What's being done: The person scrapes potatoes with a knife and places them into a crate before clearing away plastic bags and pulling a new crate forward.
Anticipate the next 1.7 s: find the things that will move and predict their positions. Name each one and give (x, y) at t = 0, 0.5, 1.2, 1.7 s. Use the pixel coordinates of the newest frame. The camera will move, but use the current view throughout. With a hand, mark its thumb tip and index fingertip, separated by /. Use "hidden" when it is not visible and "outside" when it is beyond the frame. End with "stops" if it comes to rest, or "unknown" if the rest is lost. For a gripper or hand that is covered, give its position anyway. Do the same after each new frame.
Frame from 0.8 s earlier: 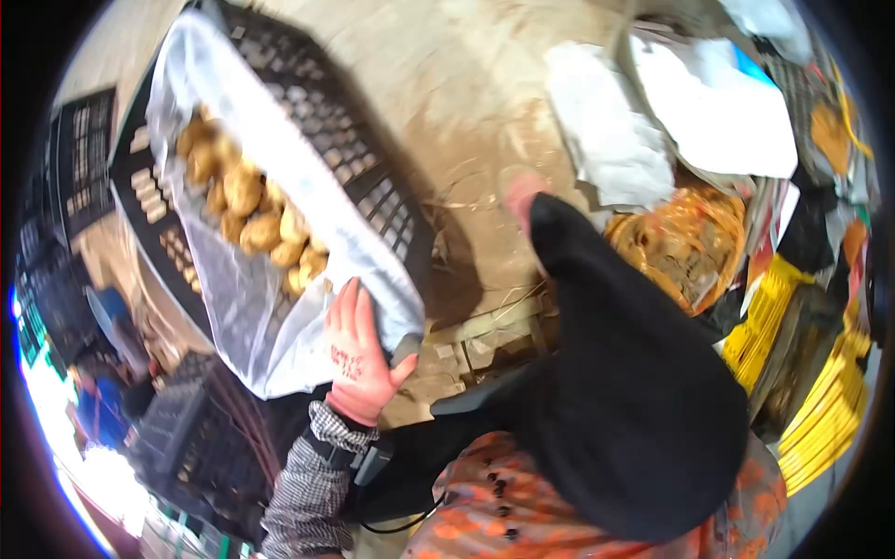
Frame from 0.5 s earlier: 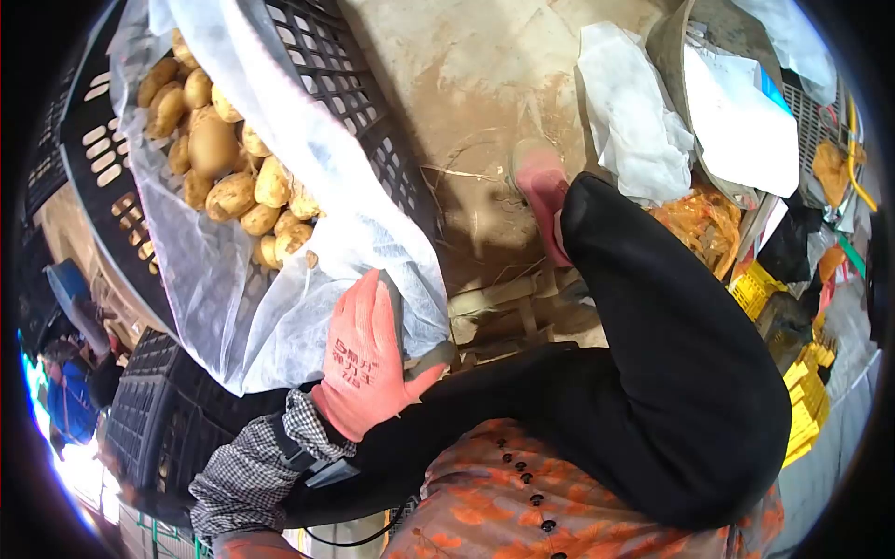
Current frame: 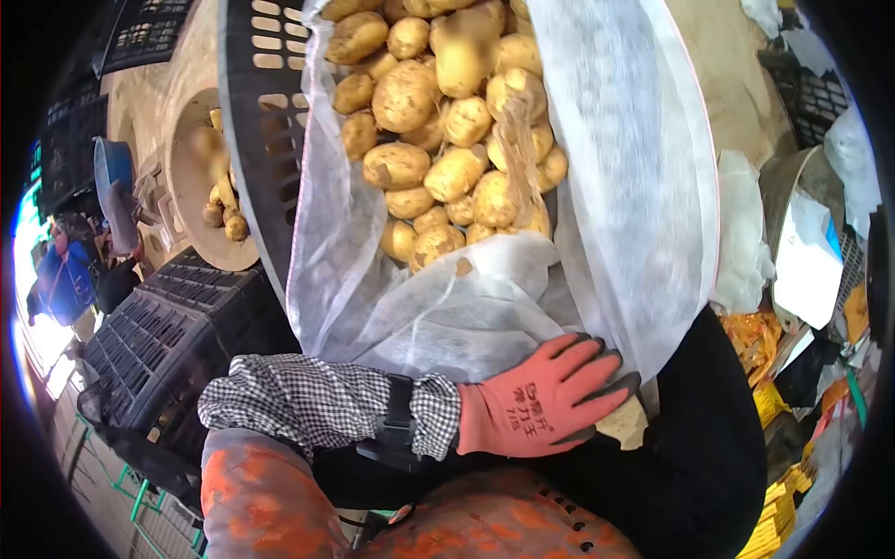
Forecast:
white crumpled liner bag: (740, 235) (740, 235) (735, 226) (776, 205)
left hand: (581, 437)/(620, 388) (577, 427)/(621, 399) (559, 359)/(596, 332) (555, 357)/(598, 334)
right hand: (631, 257)/(630, 256) (622, 271)/(622, 267) (751, 259)/(746, 240) (789, 302)/(800, 279)

